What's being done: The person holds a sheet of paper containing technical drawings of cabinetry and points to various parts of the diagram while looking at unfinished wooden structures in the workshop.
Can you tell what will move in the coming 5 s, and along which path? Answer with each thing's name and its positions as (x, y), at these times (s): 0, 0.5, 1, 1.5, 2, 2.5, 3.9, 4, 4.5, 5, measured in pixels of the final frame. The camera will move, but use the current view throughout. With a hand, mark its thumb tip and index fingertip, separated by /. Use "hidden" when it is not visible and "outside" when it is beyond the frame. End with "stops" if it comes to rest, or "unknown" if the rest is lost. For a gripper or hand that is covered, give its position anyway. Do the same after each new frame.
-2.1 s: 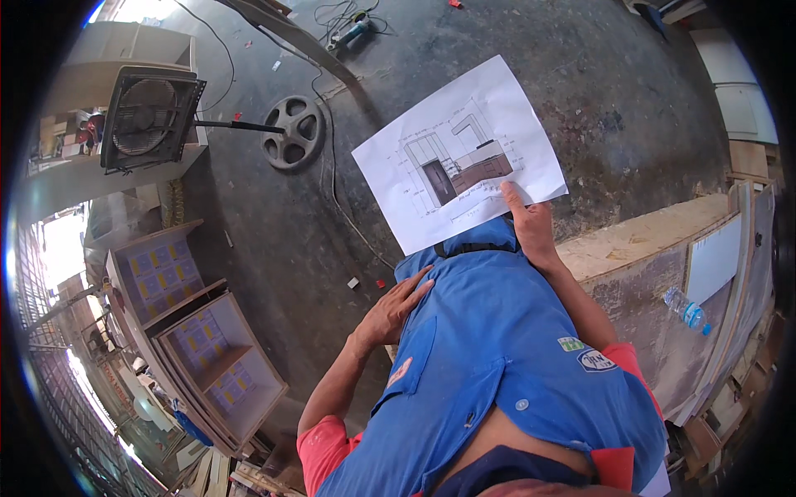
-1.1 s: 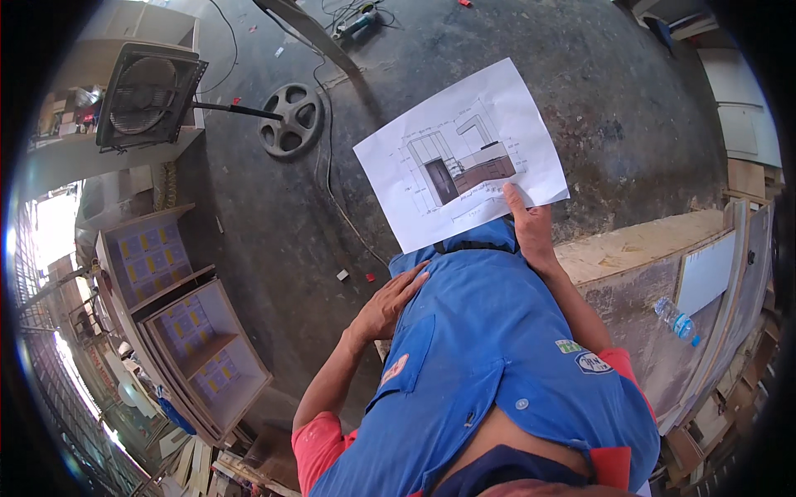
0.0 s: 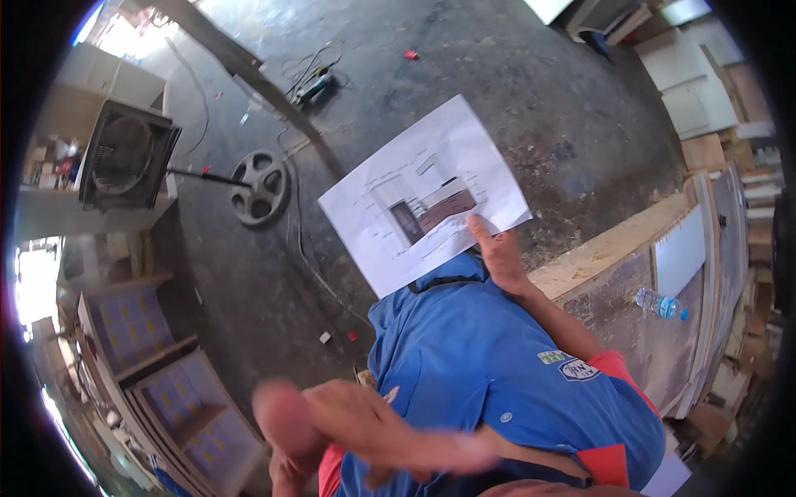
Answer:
left hand: outside/(270, 418) outside outside/(646, 448) (213, 458)/(163, 320) (390, 390)/(392, 342) (414, 357)/(425, 314) stops

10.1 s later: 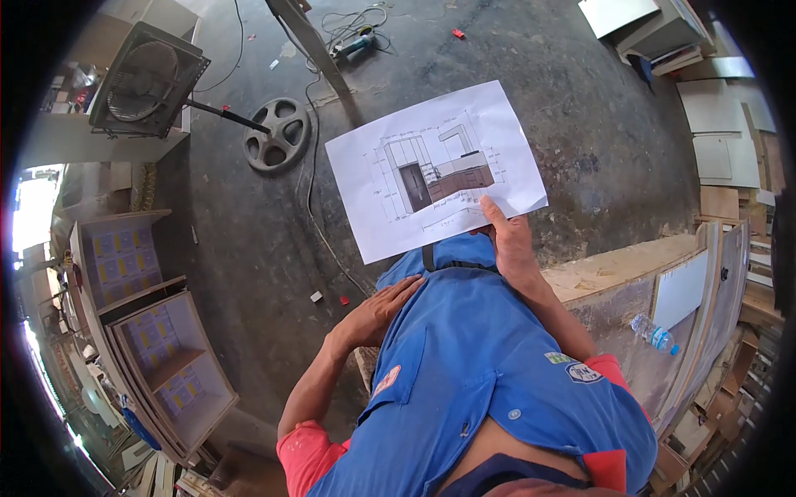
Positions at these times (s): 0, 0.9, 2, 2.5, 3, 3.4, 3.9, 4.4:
white paper sheet with cabinet drawing: (437, 170) (479, 156) (476, 139) (485, 145) (482, 144) (479, 140) stops
left hand: (410, 322)/(422, 277) (372, 318)/(399, 277) unknown
right hand: (487, 195)/(481, 186) (518, 198)/(518, 185) (517, 192)/(515, 182) (521, 197)/(514, 188) (521, 199)/(515, 189) (522, 201)/(516, 191) (520, 200)/(516, 189) (521, 200)/(522, 187)

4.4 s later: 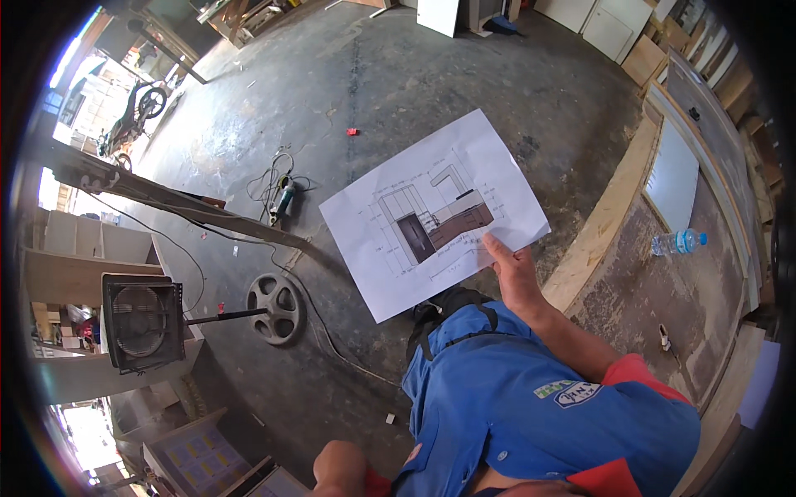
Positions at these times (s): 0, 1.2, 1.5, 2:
white paper sheet with cabinet drawing: (433, 215) (432, 214) (431, 215) (415, 230)

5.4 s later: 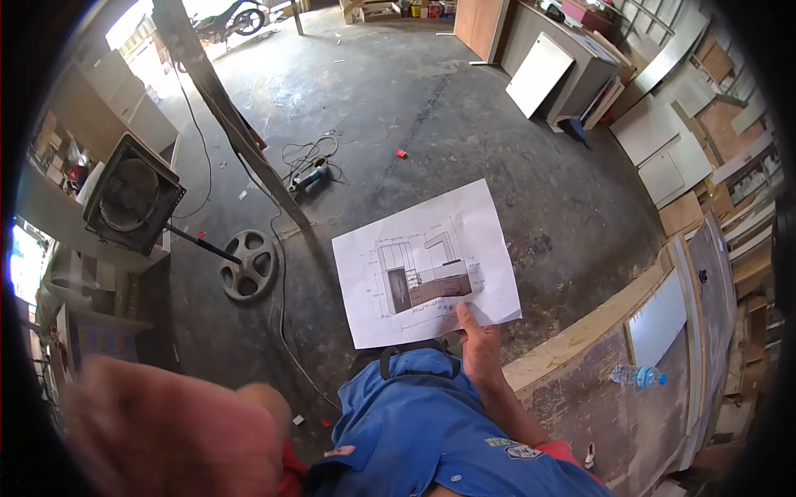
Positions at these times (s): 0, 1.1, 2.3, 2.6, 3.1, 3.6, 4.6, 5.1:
white paper sheet with cabinet drawing: (427, 266) (430, 269) (430, 265) (427, 266) (452, 274) (430, 280) (444, 260) (471, 256)
left hand: outside/(127, 477) outside outside/(208, 387) (376, 428)/(397, 392) (356, 443)/(371, 403) (364, 428)/(384, 395) stops
right hand: (464, 303)/(468, 288) (466, 303)/(466, 290) (471, 303)/(472, 283) (482, 298)/(481, 279) (460, 294)/(455, 283) (476, 294)/(476, 289) (468, 292)/(469, 283) (470, 292)/(466, 287)

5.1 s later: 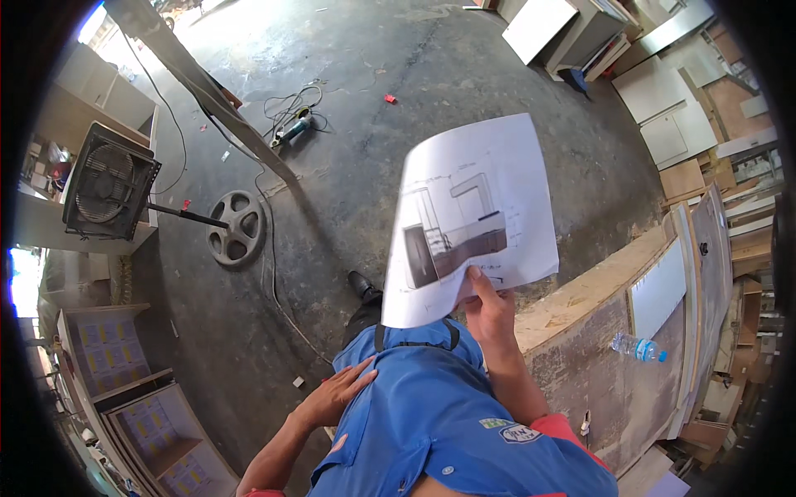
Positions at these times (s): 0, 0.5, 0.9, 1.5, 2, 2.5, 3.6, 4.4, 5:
white paper sheet with cabinet drawing: (469, 220) (465, 215) (446, 231) (453, 219) (439, 224) (447, 221) (440, 229) stops
right hand: (468, 262)/(464, 254) (457, 261)/(458, 248) (463, 268)/(458, 249) (452, 263)/(452, 248) (454, 264)/(449, 255) (454, 267)/(458, 247) (456, 264)/(455, 250) stops

